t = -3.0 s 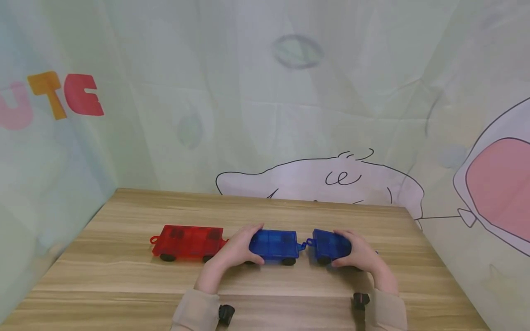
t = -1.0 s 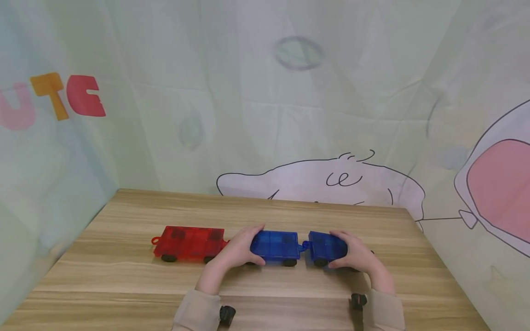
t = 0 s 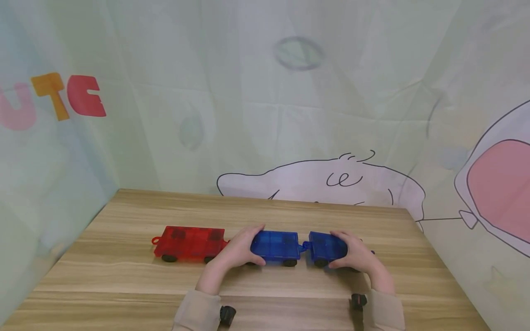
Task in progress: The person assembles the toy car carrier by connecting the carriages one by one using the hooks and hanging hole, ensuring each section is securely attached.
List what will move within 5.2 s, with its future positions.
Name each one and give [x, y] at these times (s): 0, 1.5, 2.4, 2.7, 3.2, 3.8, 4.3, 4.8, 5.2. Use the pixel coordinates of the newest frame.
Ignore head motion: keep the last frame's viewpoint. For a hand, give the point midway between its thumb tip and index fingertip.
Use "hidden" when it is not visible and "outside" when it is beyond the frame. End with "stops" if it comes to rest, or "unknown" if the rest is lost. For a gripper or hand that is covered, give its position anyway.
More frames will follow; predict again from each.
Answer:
left hand: [256, 241] [257, 241] [259, 242] [257, 241] [234, 232] [215, 225] [207, 230] [208, 236] [208, 240]

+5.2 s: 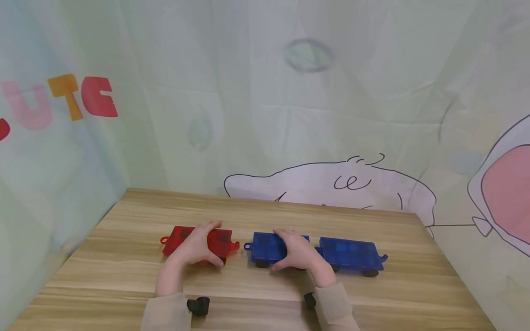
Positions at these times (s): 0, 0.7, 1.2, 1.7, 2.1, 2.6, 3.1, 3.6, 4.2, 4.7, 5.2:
red toy carriage: [198, 243] [198, 244] [199, 243] [201, 243] [205, 243] stops
left hand: [215, 240] [215, 240] [215, 240] [218, 240] [222, 240] stops

